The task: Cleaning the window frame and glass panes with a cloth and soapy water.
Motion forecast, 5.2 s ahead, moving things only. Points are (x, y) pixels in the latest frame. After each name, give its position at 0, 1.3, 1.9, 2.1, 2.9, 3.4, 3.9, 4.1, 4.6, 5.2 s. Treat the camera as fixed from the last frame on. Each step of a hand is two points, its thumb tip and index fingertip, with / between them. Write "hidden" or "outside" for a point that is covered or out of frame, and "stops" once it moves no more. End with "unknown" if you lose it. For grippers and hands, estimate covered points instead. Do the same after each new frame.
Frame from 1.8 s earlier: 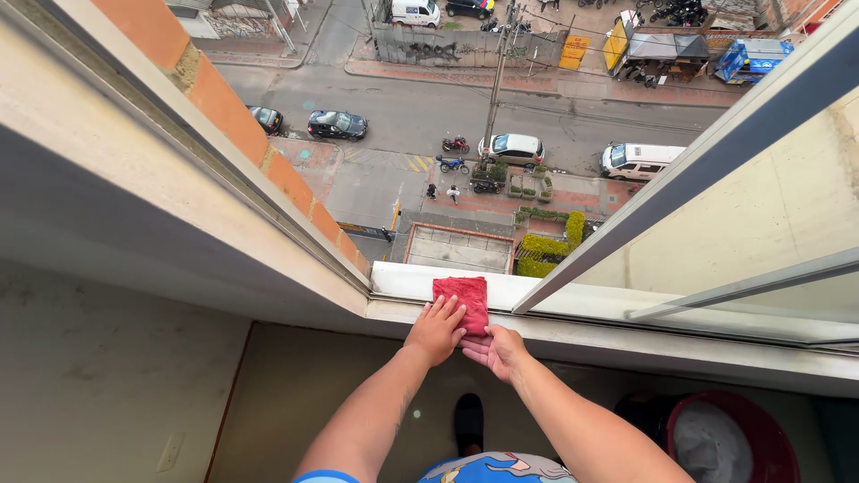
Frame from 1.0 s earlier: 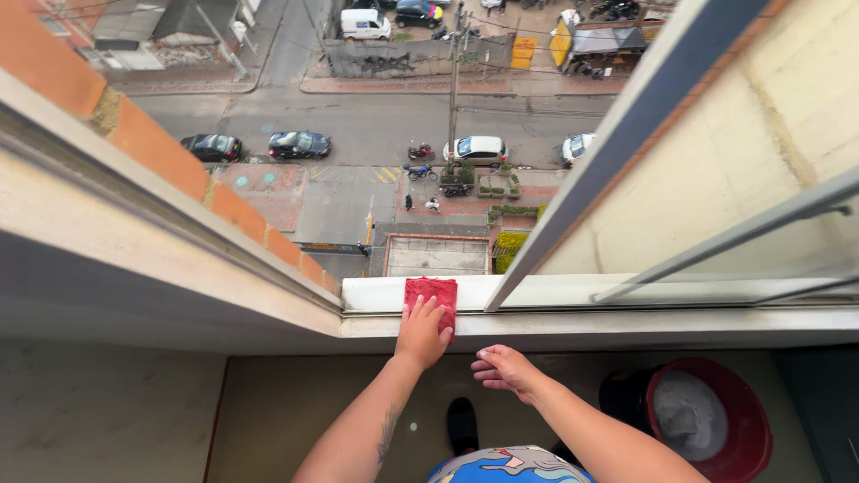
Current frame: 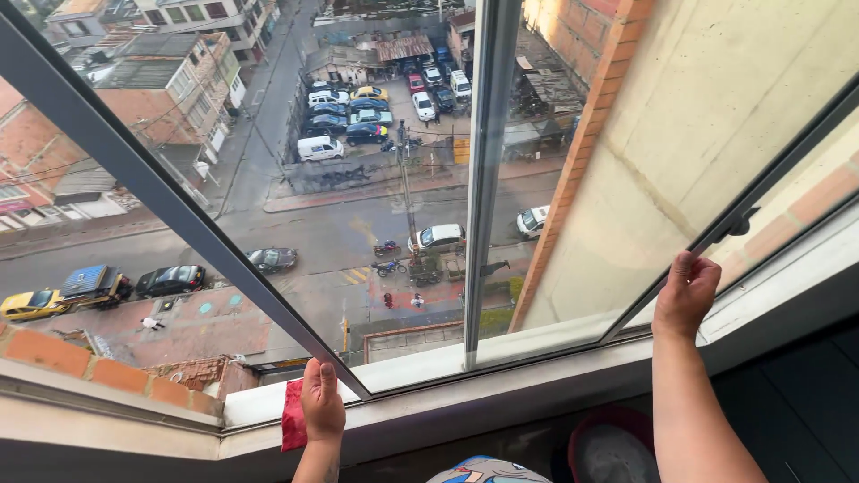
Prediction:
metal-framed sliding glass pane: (450, 188) (454, 235) (459, 237) (455, 232) (439, 243) (447, 244) (455, 258) (455, 253) (437, 251) (439, 255)
left hand: (323, 363)/(336, 361) (303, 373)/(324, 371) (291, 375)/(310, 370) (290, 375)/(313, 373) (300, 371)/(316, 369) (310, 369)/(327, 374) (309, 366)/(325, 369) (315, 367)/(329, 369) (310, 384)/(325, 387) (318, 382)/(335, 385)
right hand: (682, 254)/(685, 262) (692, 254)/(685, 256) (683, 260)/(678, 263) (683, 260)/(678, 263) (686, 261)/(678, 265) (679, 273)/(672, 281) (649, 278)/(626, 253) (643, 274)/(627, 249) (677, 290)/(673, 277) (691, 284)/(679, 273)

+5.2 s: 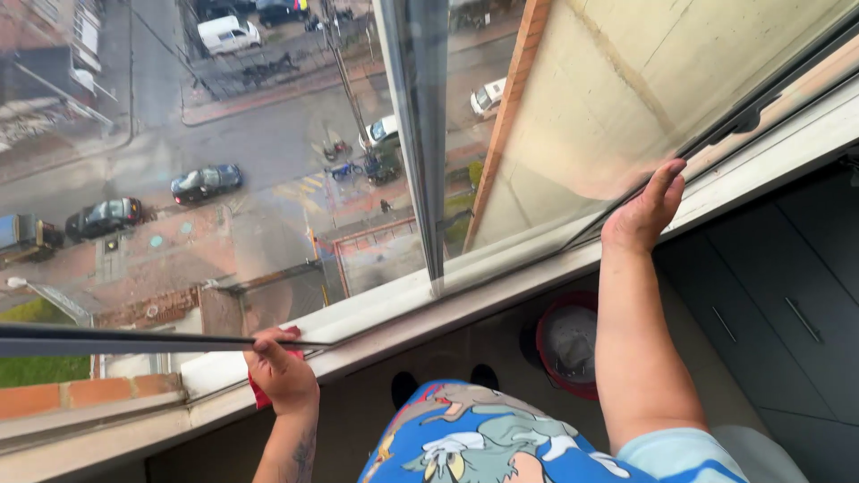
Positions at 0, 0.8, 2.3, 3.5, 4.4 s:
metal-framed sliding glass pane: (376, 174) (365, 184) (339, 190) (348, 190) (350, 185)
left hand: (259, 347)/(284, 340) (242, 342)/(264, 335) (232, 359)/(258, 349) (236, 365)/(259, 353) (240, 364)/(265, 354)
right hand: (681, 170)/(663, 154) (653, 177)/(635, 183) (596, 210)/(583, 216) (608, 215)/(591, 216) (612, 224)/(592, 220)

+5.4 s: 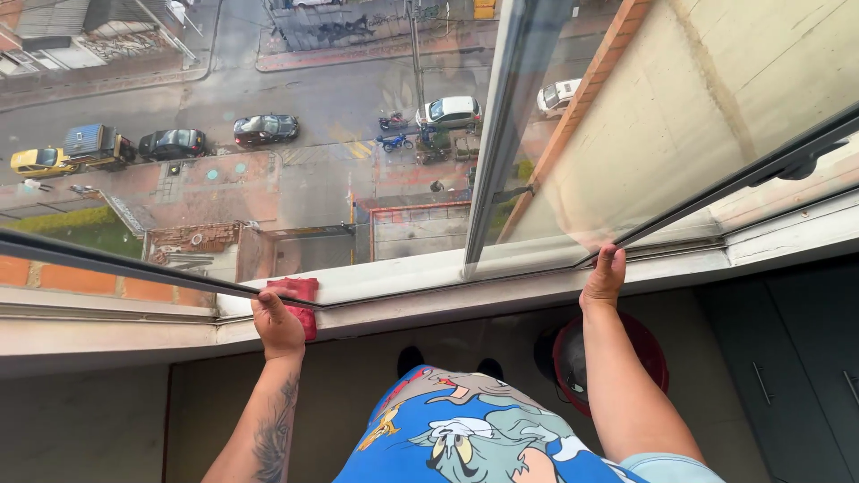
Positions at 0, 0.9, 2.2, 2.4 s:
metal-framed sliding glass pane: (416, 148) (442, 158) (431, 131) (427, 121)
left hand: (260, 298)/(282, 295) (299, 297)/(315, 287) (299, 307)/(322, 307) (296, 308)/(318, 304)
right hand: (612, 250)/(600, 252) (622, 251)/(615, 230) (788, 248)/(759, 220) outside

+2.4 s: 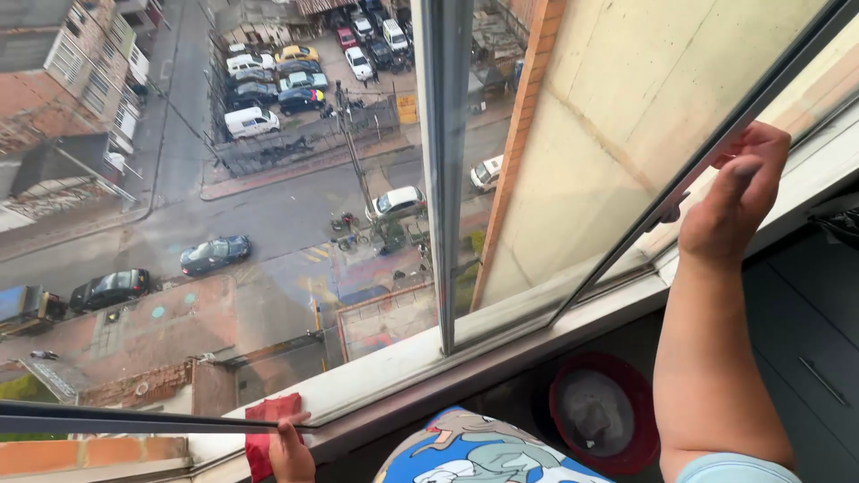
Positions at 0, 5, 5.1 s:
metal-framed sliding glass pane: (376, 215) (140, 480) (153, 472)
left hand: (278, 423)/(299, 413) outside outside

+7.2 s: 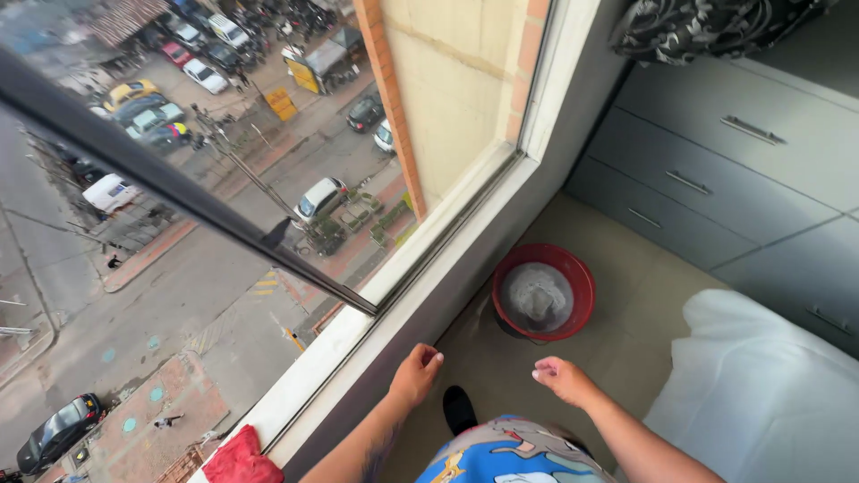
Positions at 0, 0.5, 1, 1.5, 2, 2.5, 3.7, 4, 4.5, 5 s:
gray scouring pad: hidden hidden hidden hidden hidden hidden (543, 304) (546, 295) (535, 288) (539, 295)
left hand: (441, 357)/(435, 356) (497, 278)/(489, 275) (489, 268)/(486, 259) stops
right hand: (534, 376)/(537, 368) (565, 362)/(564, 358) (534, 312)/(534, 299) (531, 293)/(534, 286) (532, 290)/(537, 284) (531, 294)/(532, 280) (538, 300)/(539, 301) (541, 289)/(542, 293) (537, 278)/(534, 288) (535, 289)/(537, 293)

